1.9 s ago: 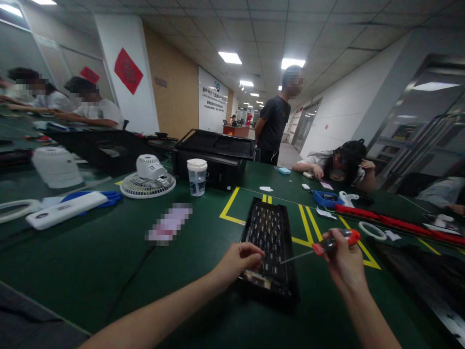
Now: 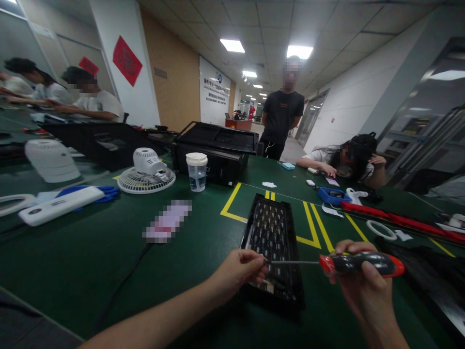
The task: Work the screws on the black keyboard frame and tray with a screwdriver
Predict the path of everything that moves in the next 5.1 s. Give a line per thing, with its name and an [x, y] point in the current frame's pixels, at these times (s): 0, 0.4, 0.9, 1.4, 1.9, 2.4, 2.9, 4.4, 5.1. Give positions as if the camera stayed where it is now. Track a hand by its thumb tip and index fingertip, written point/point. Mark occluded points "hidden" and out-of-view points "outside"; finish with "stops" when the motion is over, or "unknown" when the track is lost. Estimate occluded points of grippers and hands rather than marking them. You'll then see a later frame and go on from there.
red and black screwdriver: [341, 264] [345, 276] [346, 280] [344, 278] [350, 271] [324, 236] [304, 243] [295, 242] [294, 245]
left hand: [265, 259]/[266, 264] [263, 260]/[266, 267] [265, 264]/[267, 270] [265, 266]/[268, 267] [258, 251]/[262, 250] [245, 245]/[243, 237] stops
right hand: [361, 261]/[354, 251] [358, 280]/[355, 264] [357, 289]/[352, 268] [362, 285]/[352, 268] [364, 272]/[355, 258] [320, 224]/[321, 226] [294, 238]/[298, 237] [316, 227]/[292, 226] [310, 235]/[301, 231]

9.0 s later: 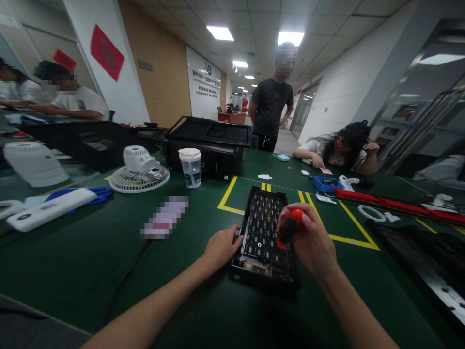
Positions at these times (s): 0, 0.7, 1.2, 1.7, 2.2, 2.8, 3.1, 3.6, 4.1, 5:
right hand: [302, 215]/[292, 209] [300, 219]/[296, 211] [298, 220]/[300, 213] [298, 222]/[305, 214] [296, 221]/[306, 213] [311, 214]/[298, 208] [306, 216]/[294, 214] [307, 216]/[298, 212] [306, 219]/[301, 214] [302, 218]/[306, 220]

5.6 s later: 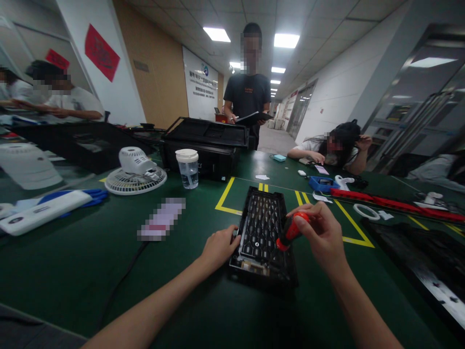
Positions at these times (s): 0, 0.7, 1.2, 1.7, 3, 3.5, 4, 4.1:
right hand: [297, 217]/[303, 221] [296, 215]/[305, 219] [295, 215]/[305, 218] [292, 214]/[304, 216] [296, 216]/[293, 216] [306, 211]/[292, 214] [306, 214]/[295, 214] [307, 214]/[295, 215]

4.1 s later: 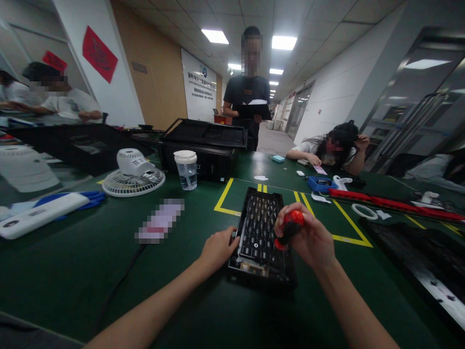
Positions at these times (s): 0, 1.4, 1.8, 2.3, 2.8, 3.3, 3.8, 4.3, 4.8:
right hand: [303, 214]/[292, 215] [304, 219]/[301, 217] [302, 219]/[304, 217] [300, 218]/[302, 217] [298, 220]/[303, 218] [298, 219]/[305, 217] [294, 220]/[293, 211] [292, 221]/[292, 216] [291, 220]/[294, 218]

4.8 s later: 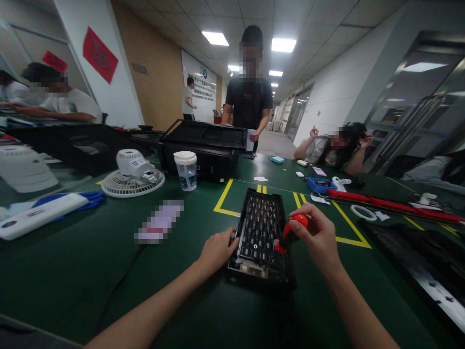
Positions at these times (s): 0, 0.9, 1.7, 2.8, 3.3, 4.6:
right hand: [290, 221]/[294, 219] [290, 218]/[298, 222] [293, 220]/[294, 220] [305, 222]/[292, 222] [303, 222]/[293, 221] [299, 224]/[290, 219]

